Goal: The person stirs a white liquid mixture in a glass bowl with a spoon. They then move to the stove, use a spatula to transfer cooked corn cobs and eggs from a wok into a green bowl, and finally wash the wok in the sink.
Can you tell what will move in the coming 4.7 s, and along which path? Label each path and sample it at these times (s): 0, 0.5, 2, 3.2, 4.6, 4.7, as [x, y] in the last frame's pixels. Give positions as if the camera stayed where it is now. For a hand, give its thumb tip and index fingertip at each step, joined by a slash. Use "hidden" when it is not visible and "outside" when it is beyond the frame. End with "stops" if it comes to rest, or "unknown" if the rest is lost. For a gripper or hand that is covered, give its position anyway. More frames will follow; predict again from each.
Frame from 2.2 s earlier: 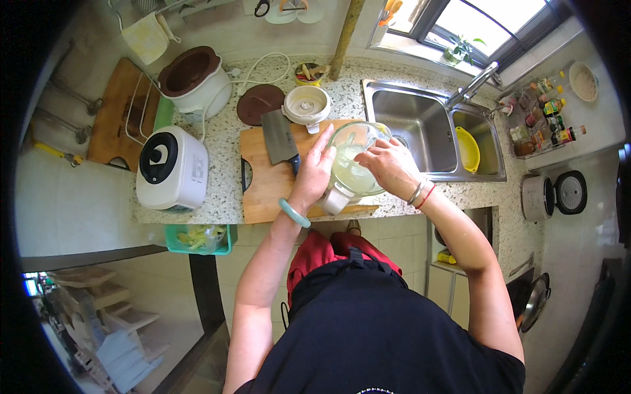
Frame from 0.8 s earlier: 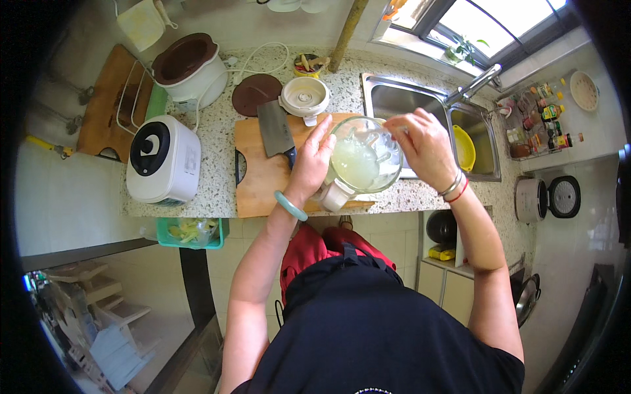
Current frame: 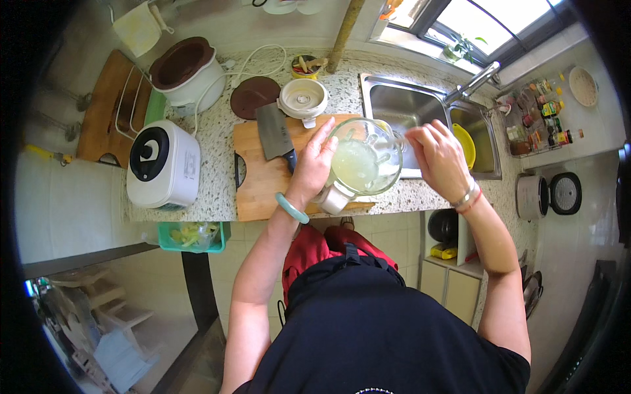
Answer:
white long-handled cleaning brush: [399, 140] [372, 144] [403, 129] [377, 157] [380, 131] [378, 134]
right hand: [413, 143]/[411, 139] [383, 144]/[381, 142] [421, 126]/[419, 123] [383, 163]/[382, 161] [392, 127]/[393, 125] [387, 131]/[388, 128]

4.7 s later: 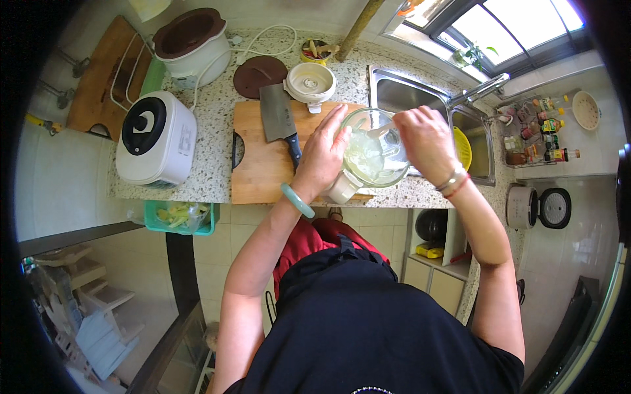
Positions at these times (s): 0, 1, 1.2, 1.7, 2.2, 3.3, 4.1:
white long-handled cleaning brush: [388, 127] [383, 123] [390, 125] [391, 125] [385, 122] [353, 135] [356, 136]
right hand: [398, 125]/[399, 122] [395, 125]/[393, 120] [404, 125]/[402, 122] [404, 125]/[402, 121] [399, 123]/[397, 119] [370, 137]/[362, 132] [367, 137]/[363, 132]

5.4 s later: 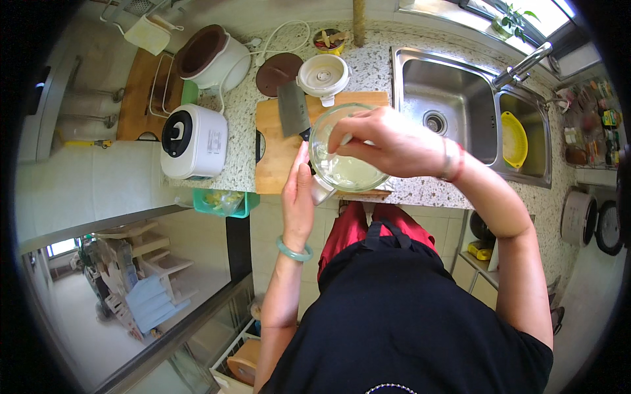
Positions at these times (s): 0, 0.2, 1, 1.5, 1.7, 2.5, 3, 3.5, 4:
white long-handled cleaning brush: [340, 144] [332, 156] [360, 168] [344, 149] [348, 118] [364, 105] [385, 114] [393, 128] [411, 141]
left hand: [302, 164]/[303, 144] [313, 165]/[306, 141] [362, 190]/[308, 138] [364, 188]/[313, 132] [358, 186]/[311, 132] [355, 181]/[310, 130] [354, 169]/[309, 117] [358, 151]/[324, 103] [363, 142]/[336, 97]
right hand: [343, 152]/[338, 150] [340, 161]/[336, 159] [361, 176]/[356, 172] [348, 152]/[342, 147] [359, 115]/[355, 110] [378, 105]/[369, 99] [400, 117]/[396, 109] [412, 126]/[410, 120] [439, 152]/[440, 147]

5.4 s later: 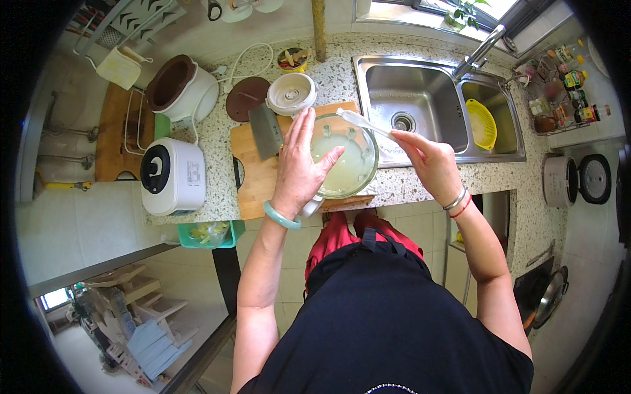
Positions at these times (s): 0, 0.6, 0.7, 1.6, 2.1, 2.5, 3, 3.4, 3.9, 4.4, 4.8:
white long-handled cleaning brush: [378, 129] [361, 153] [349, 152] [370, 120] [385, 136] [384, 125] [376, 135] [393, 137] [374, 143] [354, 150] [370, 156]
right hand: [403, 146]/[398, 134] [373, 168]/[375, 161] [360, 164]/[362, 159] [403, 143]/[387, 126] [419, 165]/[400, 144] [403, 136]/[394, 129] [397, 148]/[383, 141] [415, 152]/[401, 145] [349, 157]/[350, 158] [371, 149]/[371, 146] [394, 157]/[389, 153]

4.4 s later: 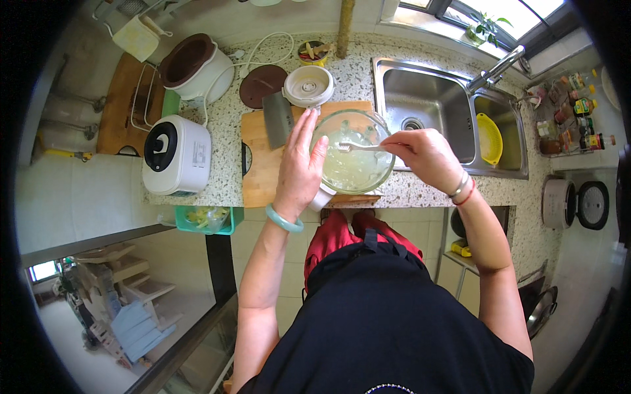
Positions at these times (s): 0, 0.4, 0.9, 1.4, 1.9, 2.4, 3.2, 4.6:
white long-handled cleaning brush: [370, 148] [386, 156] [396, 121] [395, 142] [396, 143] [407, 151] [368, 151] [369, 125]
right hand: [387, 149]/[387, 146] [409, 160]/[405, 156] [412, 136]/[405, 134] [405, 153]/[396, 150] [408, 155]/[401, 151] [421, 169]/[414, 162] [388, 153]/[384, 150] [406, 133]/[389, 127]

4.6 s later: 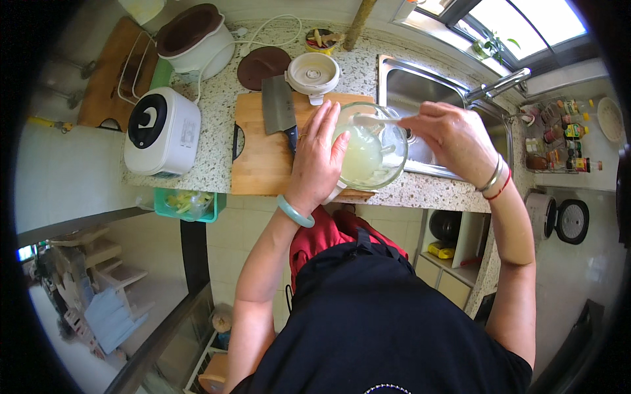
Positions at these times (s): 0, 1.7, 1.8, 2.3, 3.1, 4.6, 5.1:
white long-handled cleaning brush: [387, 121] [386, 154] [384, 153] [391, 163] [376, 162] [397, 157] [394, 155]
left hand: [346, 134]/[336, 106] [383, 197]/[357, 122] [382, 196]/[358, 121] unknown
right hand: [423, 134]/[407, 126] [407, 158]/[414, 163] [408, 156]/[409, 158] [408, 168]/[414, 169] [387, 164]/[383, 159] [415, 168]/[417, 159] [411, 168]/[413, 159]

